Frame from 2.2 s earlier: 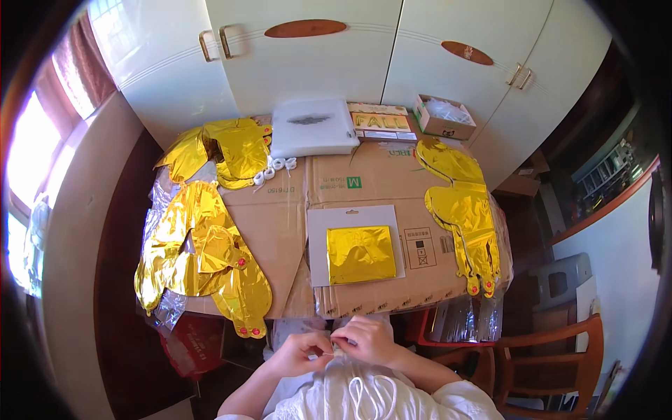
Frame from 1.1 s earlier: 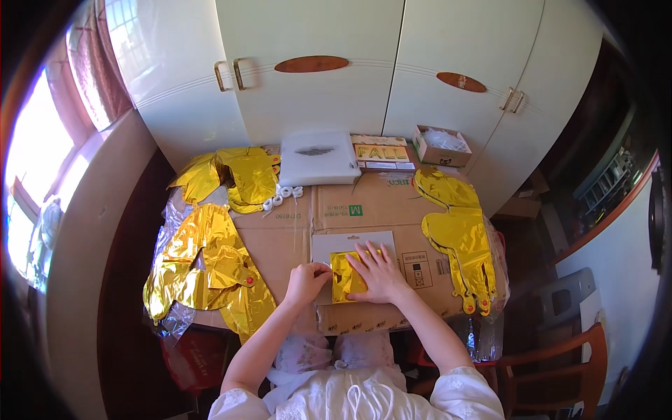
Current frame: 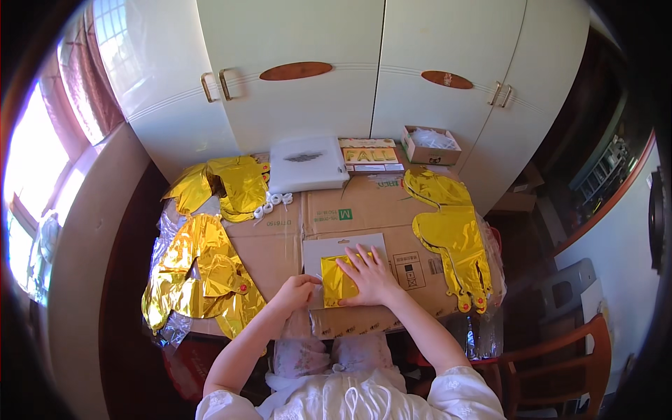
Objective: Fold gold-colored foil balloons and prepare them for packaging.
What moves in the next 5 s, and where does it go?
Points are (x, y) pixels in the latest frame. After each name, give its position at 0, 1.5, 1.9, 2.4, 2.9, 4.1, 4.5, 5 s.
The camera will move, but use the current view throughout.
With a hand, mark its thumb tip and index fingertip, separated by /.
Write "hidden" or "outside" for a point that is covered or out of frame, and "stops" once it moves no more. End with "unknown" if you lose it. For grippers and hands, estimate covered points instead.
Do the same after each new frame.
clear plastic bag: hidden hidden hidden (307, 161) (359, 205) (347, 208) (387, 199) (397, 204)
left hand: (312, 281)/(319, 282) (351, 303)/(331, 262) (302, 217)/(300, 205) (299, 188)/(300, 189) (344, 225)/(344, 217) unknown

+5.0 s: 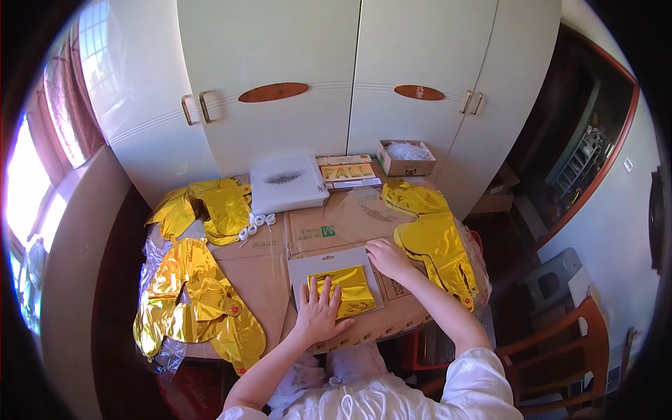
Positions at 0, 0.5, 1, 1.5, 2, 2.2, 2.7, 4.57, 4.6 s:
folded gold foil balloon: (341, 293) (341, 293) (341, 293) (341, 293) (341, 293) (341, 293) (341, 297) (351, 312) (351, 312)
white backing card: (335, 283) (335, 283) (335, 283) (335, 283) (335, 283) (335, 283) (335, 283) (344, 299) (344, 300)
clear plastic bag: (376, 217) (362, 224) (363, 222) (362, 222) (350, 227) (342, 233) (341, 236) (350, 244) (351, 244)
right hand: (369, 253)/(368, 249) (371, 254)/(373, 250) (369, 252)/(373, 252) (369, 252)/(370, 250) (368, 258)/(366, 257) (359, 265)/(358, 263) (326, 258)/(326, 255) (308, 258)/(310, 256) (311, 258)/(312, 256)

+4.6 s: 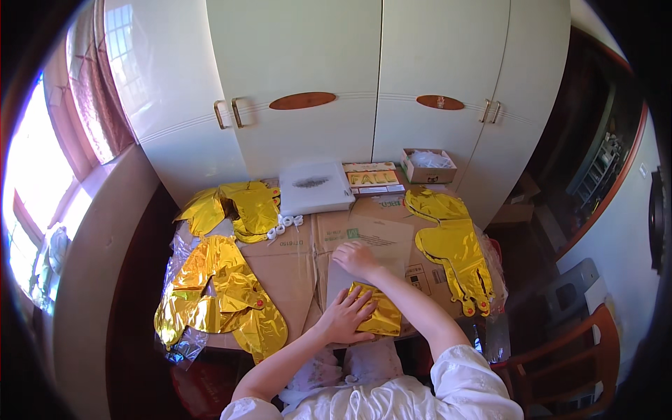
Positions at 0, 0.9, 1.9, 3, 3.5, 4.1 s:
folded gold foil balloon: (373, 309) (373, 313) (368, 301) (363, 293) stops
left hand: (373, 335)/(375, 300) (370, 339)/(374, 305) (370, 324)/(367, 292) (357, 312)/(355, 274) (351, 301)/(350, 270) (363, 320)/(365, 294)
right hand: (336, 259)/(338, 257) (373, 266)/(372, 264) (403, 278)/(402, 276) unknown

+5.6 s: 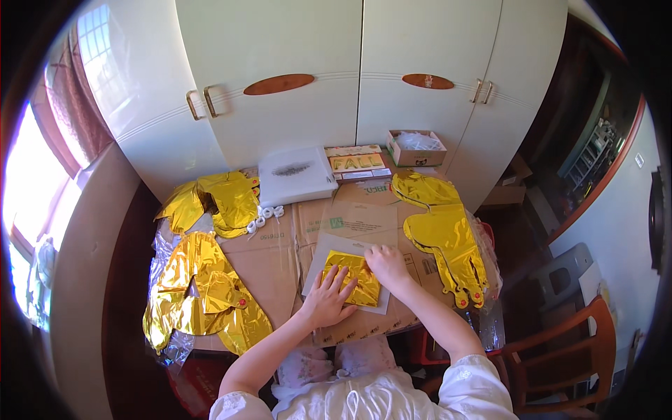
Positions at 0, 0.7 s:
folded gold foil balloon: (351, 279) (356, 266)
white backing card: (348, 272) (353, 259)
left hand: (356, 306)/(354, 277) (361, 294)/(358, 263)

